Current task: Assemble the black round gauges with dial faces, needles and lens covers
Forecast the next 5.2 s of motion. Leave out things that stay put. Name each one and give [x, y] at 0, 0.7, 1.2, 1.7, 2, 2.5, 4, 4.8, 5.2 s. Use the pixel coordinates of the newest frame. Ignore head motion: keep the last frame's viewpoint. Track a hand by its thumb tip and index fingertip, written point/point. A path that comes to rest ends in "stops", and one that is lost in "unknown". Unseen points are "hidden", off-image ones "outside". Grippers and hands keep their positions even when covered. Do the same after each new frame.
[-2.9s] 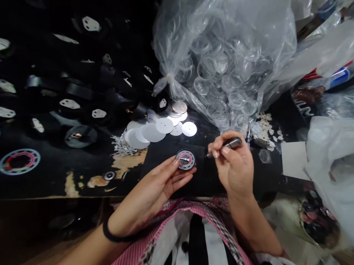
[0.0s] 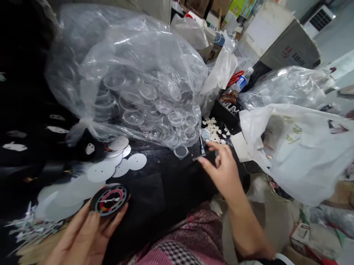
black round gauge: hidden hidden [119, 115] [111, 102] [103, 131] [76, 222] [69, 249] hidden hidden
thin metal pressing tool: [205, 155] [208, 145] stops
plastic bag of clear lenses: [130, 81] [130, 81] [139, 80] [138, 77] [144, 81] [134, 82] stops
black round gauge: outside outside outside outside outside outside outside [2, 246] [39, 237]
printed dial face: hidden hidden hidden hidden hidden hidden hidden [97, 176] [54, 228]
clear lens cover: hidden hidden hidden hidden hidden [132, 162] [70, 247] hidden hidden
right hand: [191, 163]/[193, 150] [203, 144]/[202, 143] [164, 103]/[178, 96] [146, 96]/[162, 87] [141, 108]/[153, 96] [141, 163]/[133, 151] [51, 232]/[79, 241] [105, 180]/[101, 165] [65, 234]/[61, 229]

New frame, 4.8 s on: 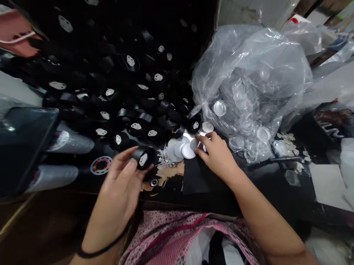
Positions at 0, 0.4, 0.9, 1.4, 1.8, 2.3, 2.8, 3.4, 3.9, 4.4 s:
thin metal pressing tool: [279, 160] [279, 160] [279, 160] [279, 160] [279, 160] [279, 160] [279, 160] [279, 160] [279, 160] [225, 172]
black round gauge: [161, 158] [172, 163] [186, 169] [191, 174] [183, 182] [141, 183] [159, 170] [182, 167] [184, 171] hidden
printed dial face: [195, 144] [185, 162] [187, 171] [191, 176] [181, 184] [137, 182] [154, 171] [181, 168] [183, 172] hidden
white gauge needle: hidden hidden hidden hidden hidden hidden [169, 168] [183, 170] [185, 175] hidden
right hand: [199, 149]/[198, 138] [189, 169]/[186, 165] [194, 164]/[188, 161] [193, 167]/[193, 168] [187, 172]/[187, 170] [163, 167]/[166, 168] [172, 172]/[173, 174] [187, 170]/[187, 175] [191, 173]/[193, 181] [239, 165]/[242, 172]

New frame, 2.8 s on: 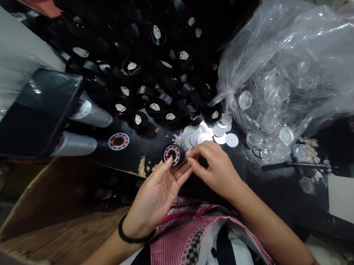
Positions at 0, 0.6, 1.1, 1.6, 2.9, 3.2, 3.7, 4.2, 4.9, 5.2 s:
thin metal pressing tool: [301, 165] [301, 165] [301, 165] [246, 168] hidden [286, 167] stops
black round gauge: [173, 155] [202, 155] [206, 158] hidden [223, 163] [227, 162] [232, 157] [230, 160] [222, 162] [219, 158]
printed dial face: [172, 155] [199, 156] [202, 160] hidden hidden [221, 164] [223, 158] [220, 161] [214, 163] [214, 163]
white gauge needle: [186, 155] [202, 159] [203, 163] hidden hidden [221, 163] [220, 162] [219, 161] hidden hidden
left hand: [173, 156]/[178, 153] [200, 154]/[197, 145] [207, 163]/[202, 154] unknown
right hand: [189, 158]/[190, 161] [206, 160]/[205, 164] [209, 163]/[211, 171] [264, 162]/[265, 170] [237, 166]/[232, 175] [303, 163]/[297, 160] [229, 164]/[225, 163] [224, 161]/[223, 165] [218, 160]/[216, 165] [220, 160]/[217, 162]

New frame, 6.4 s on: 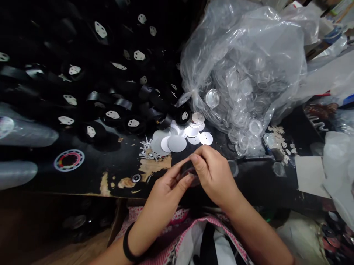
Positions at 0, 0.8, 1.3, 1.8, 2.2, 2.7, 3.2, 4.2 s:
black round gauge: [95, 132] [95, 132] [135, 169] [144, 157] [151, 164] [174, 165] [166, 180] [140, 165]
printed dial face: [177, 144] [177, 144] [178, 144] [165, 155] [178, 157] [174, 167] [164, 183] [136, 166]
left hand: [192, 172]/[192, 157] [104, 137]/[82, 117] [124, 154]/[139, 157] [125, 150]/[146, 143] [137, 160]/[152, 149] [167, 163]/[174, 153] [164, 178]/[164, 167] [135, 162]/[142, 154]
right hand: [192, 154]/[189, 161] [171, 166]/[173, 173] [183, 140]/[183, 141] [174, 157]/[172, 159] [183, 153]/[178, 145] [178, 159]/[172, 158] [171, 172]/[170, 168] [165, 164]/[168, 168]

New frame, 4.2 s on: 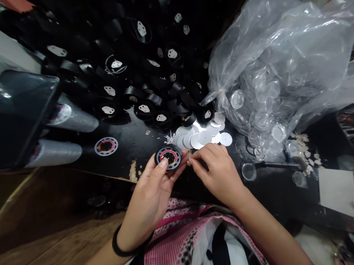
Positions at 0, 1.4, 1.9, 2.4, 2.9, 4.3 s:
thin metal pressing tool: [279, 166] [274, 166] [270, 166] hidden hidden [300, 172]
black round gauge: [169, 158] [194, 161] [219, 165] [213, 162] hidden [215, 166]
printed dial face: [169, 158] [197, 161] [222, 165] [215, 160] hidden [219, 166]
white gauge needle: [189, 155] [195, 162] [219, 164] hidden hidden hidden
left hand: [168, 154]/[173, 148] [201, 157]/[197, 155] [213, 160]/[219, 163] [216, 160]/[218, 164] unknown
right hand: [191, 159]/[193, 163] [280, 156]/[267, 165] [287, 163]/[291, 167] [230, 165]/[226, 181] [236, 167]/[230, 182] [220, 165]/[218, 170]

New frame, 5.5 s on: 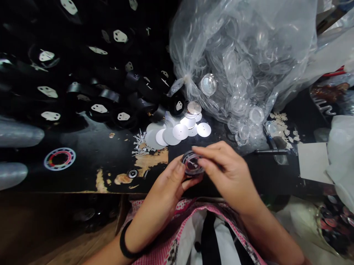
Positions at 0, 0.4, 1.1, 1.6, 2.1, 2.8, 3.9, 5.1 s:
black round gauge: [192, 164] [194, 172] hidden hidden hidden hidden hidden hidden
black round gauge: [123, 117] [123, 117] [123, 117] [117, 125] [155, 154] [175, 155] [126, 175] [129, 174]
printed dial face: [192, 164] [194, 174] hidden hidden hidden hidden hidden hidden
printed dial face: hidden [180, 131] [180, 131] [185, 133] [176, 157] [175, 158] [124, 177] [124, 175]
clear lens cover: [193, 163] [194, 173] hidden hidden hidden hidden hidden hidden
left hand: [188, 159]/[196, 155] [202, 172]/[199, 155] [113, 137]/[112, 119] [126, 131]/[114, 117] [160, 151]/[160, 141] [168, 154]/[174, 144] [129, 173]/[128, 164] [125, 171]/[129, 162]
right hand: [207, 159]/[196, 148] [197, 147]/[198, 162] [168, 162]/[170, 168] [186, 131]/[186, 128] [183, 161]/[179, 160] [181, 150]/[180, 149] [161, 156]/[160, 157] [158, 158]/[162, 160]

